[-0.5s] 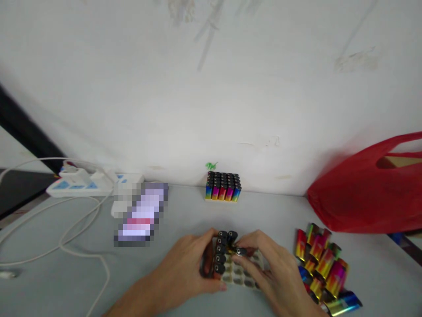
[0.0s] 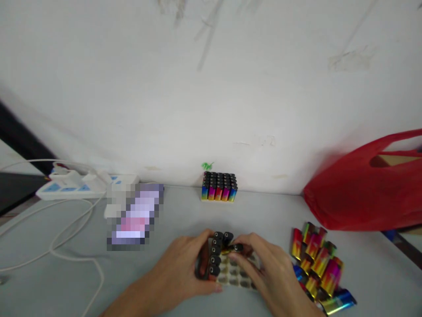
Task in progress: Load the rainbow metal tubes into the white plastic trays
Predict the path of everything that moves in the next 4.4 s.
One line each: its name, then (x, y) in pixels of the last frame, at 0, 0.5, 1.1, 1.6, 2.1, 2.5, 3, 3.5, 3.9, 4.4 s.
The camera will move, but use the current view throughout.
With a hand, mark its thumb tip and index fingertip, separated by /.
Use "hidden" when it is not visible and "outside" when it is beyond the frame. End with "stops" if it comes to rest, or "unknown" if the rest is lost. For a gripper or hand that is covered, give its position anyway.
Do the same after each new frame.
white plastic tray: (233, 268) (232, 267) (233, 267) (234, 264) (235, 264) (235, 263) (232, 259) (232, 262) stops
gold rainbow metal tube: (233, 249) (230, 244) (228, 242) stops
red rainbow metal tube: (297, 242) (297, 242) (297, 242) (292, 235) (289, 231) (287, 228) (260, 219) (241, 243) (236, 250) (228, 248)
left hand: (223, 295)/(217, 256) (223, 295)/(217, 256) (222, 295)/(218, 252) (221, 293)/(215, 258) (221, 295)/(216, 259) (223, 293)/(216, 258) (223, 283)/(218, 252) (217, 280)/(217, 225) stops
right hand: (233, 257)/(233, 251) (236, 252)/(231, 238) (243, 251)/(236, 245) (277, 224)/(288, 225) (293, 228)/(296, 230) (291, 229)/(292, 231) (255, 220)/(254, 223) (238, 246)/(239, 237) (233, 256)/(229, 250) (233, 255)/(232, 250)

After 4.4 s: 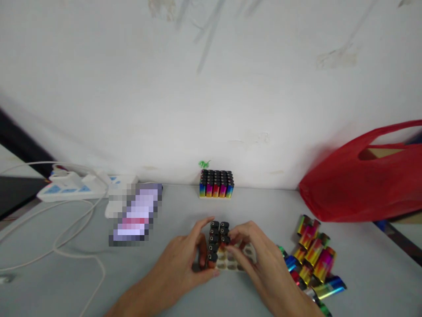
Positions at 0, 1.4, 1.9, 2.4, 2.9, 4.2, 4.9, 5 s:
white plastic tray: (229, 255) (232, 252) (232, 252) (233, 252) (232, 252) (234, 266) (230, 276) (229, 277)
red and gold rainbow metal tube: hidden hidden hidden hidden (258, 237) (252, 224) (258, 213) (259, 208)
pile of rainbow metal tubes: (313, 253) (298, 255) (284, 245) (282, 229) (282, 217) (288, 220) stops
left hand: (215, 270)/(214, 221) (215, 271)/(218, 225) (214, 272)/(218, 225) (214, 272)/(218, 224) (214, 274)/(216, 241) (214, 293)/(216, 230) (214, 259)/(219, 232) (214, 255)/(217, 227)
right hand: (229, 248)/(229, 243) (291, 249)/(294, 221) (284, 244)/(277, 217) (271, 273)/(259, 240) (257, 243)/(256, 235) (245, 224)/(251, 222) (257, 216)/(255, 214) (256, 211)/(253, 212)

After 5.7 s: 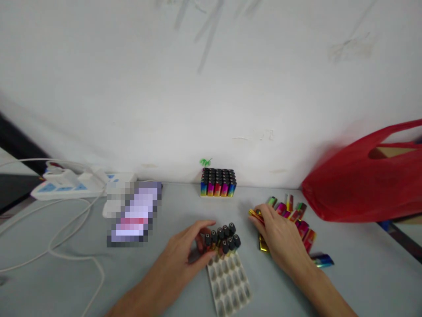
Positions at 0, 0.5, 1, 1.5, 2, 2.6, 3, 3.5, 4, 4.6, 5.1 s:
green rainbow metal tube: hidden hidden hidden hidden (268, 214) (264, 224) (259, 221) (262, 245) (238, 265) (227, 266) (225, 265)
red and gold rainbow metal tube: (257, 216) (257, 216) (252, 224) stops
left hand: (213, 250)/(215, 225) (213, 249)/(215, 226) (213, 251)/(215, 226) (213, 250)/(216, 225) (213, 250)/(216, 224) (214, 250)/(215, 223) (213, 251)/(215, 223) (213, 250)/(215, 223) (217, 268)/(218, 228) (219, 269)/(221, 236) (218, 262)/(221, 238)
right hand: (252, 215)/(256, 218) (253, 215)/(255, 221) (255, 215)/(253, 223) (260, 213)/(253, 212) (264, 219)/(260, 213) (257, 224)/(257, 225) (254, 223)/(253, 219) (254, 233)/(260, 248) (235, 267)/(232, 266) (229, 276)/(223, 264) (225, 279)/(221, 262)

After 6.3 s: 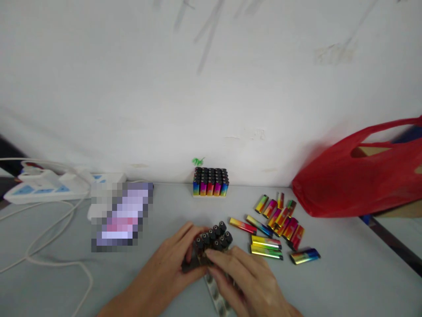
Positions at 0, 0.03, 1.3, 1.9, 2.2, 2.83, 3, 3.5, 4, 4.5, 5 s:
white plastic tray: (216, 280) (216, 280) (221, 274) (223, 273) (222, 274) (219, 275) (219, 274) (216, 270) (218, 253) (217, 256) (215, 255)
red and gold rainbow metal tube: (243, 226) (243, 226) (246, 227) (246, 246) (241, 246) (232, 249) (233, 249) (218, 232) stops
blue and gold rainbow metal tube: (260, 225) (260, 225) (260, 225) (260, 225) (260, 225) (260, 225) (260, 225) (260, 225) (255, 226) (248, 232) (231, 279)
left hand: (211, 263)/(214, 238) (210, 262)/(214, 238) (212, 308)/(209, 222) (212, 298)/(210, 224) (213, 300)/(211, 224) (212, 300)/(209, 224) (213, 299)/(209, 224) (210, 295)/(211, 220) (209, 281)/(208, 223) (204, 283)/(208, 225) (208, 281)/(210, 227)
right hand: (215, 274)/(206, 256) (216, 274)/(206, 255) (240, 226)/(235, 220) (236, 243)/(238, 257) (232, 243)/(233, 250) (222, 255)/(230, 257) (220, 258)/(227, 257) (240, 253)/(227, 223) (251, 223)/(255, 221) (238, 228)/(239, 229) (223, 275)/(227, 273)

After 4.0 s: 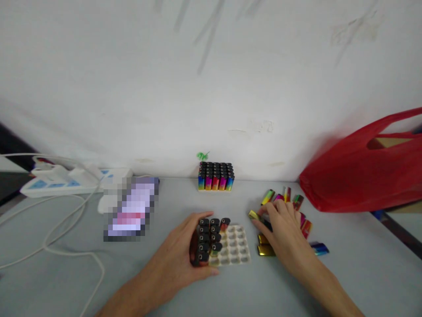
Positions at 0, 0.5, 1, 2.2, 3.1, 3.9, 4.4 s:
blue and gold rainbow metal tube: (261, 220) (255, 226) (238, 272) (215, 257) stops
pink and gold rainbow metal tube: (266, 239) (266, 239) (266, 239) (266, 239) (253, 231) (234, 240) (229, 233)
right hand: (256, 217)/(261, 215) (245, 222)/(245, 222) (231, 267)/(234, 265) (233, 260)/(224, 254) (246, 230)/(243, 229) (231, 248)/(226, 243) (237, 239)/(233, 232)

